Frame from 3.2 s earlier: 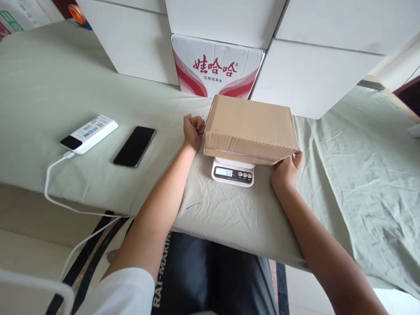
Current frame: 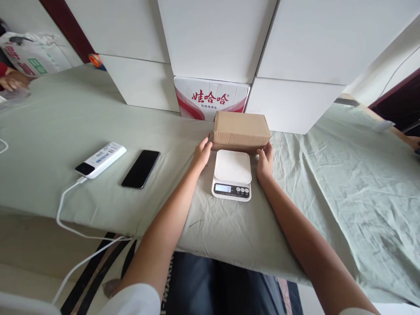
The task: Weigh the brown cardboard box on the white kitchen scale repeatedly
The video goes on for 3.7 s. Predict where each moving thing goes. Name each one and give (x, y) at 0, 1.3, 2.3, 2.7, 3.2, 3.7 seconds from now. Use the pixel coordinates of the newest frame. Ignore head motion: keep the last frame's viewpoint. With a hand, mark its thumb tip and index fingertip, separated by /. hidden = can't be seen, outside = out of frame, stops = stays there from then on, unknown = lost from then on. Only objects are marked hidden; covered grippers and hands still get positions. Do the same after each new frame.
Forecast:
brown cardboard box: (241, 131) (245, 117) (244, 150) stops
left hand: (211, 142)/(213, 134) (204, 135)/(210, 131) (196, 129)/(196, 148) (191, 127)/(189, 147) (184, 128)/(189, 146) (187, 126)/(190, 146)
right hand: (257, 150)/(260, 142) (257, 153)/(269, 136) (287, 166)/(285, 166) (278, 164)/(285, 165) (280, 159)/(284, 165) (279, 160)/(284, 164)

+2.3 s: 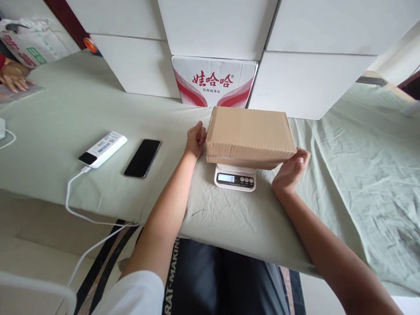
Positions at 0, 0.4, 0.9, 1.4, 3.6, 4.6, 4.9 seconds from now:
left hand: (197, 115)/(198, 136) (191, 113)/(190, 135) (185, 114)/(190, 134) (188, 112)/(192, 134) unknown
right hand: (297, 154)/(294, 154) (287, 153)/(294, 153) (290, 146)/(293, 153) (288, 147)/(293, 153) (291, 149)/(285, 155) (287, 148)/(285, 155) (284, 147)/(285, 154)

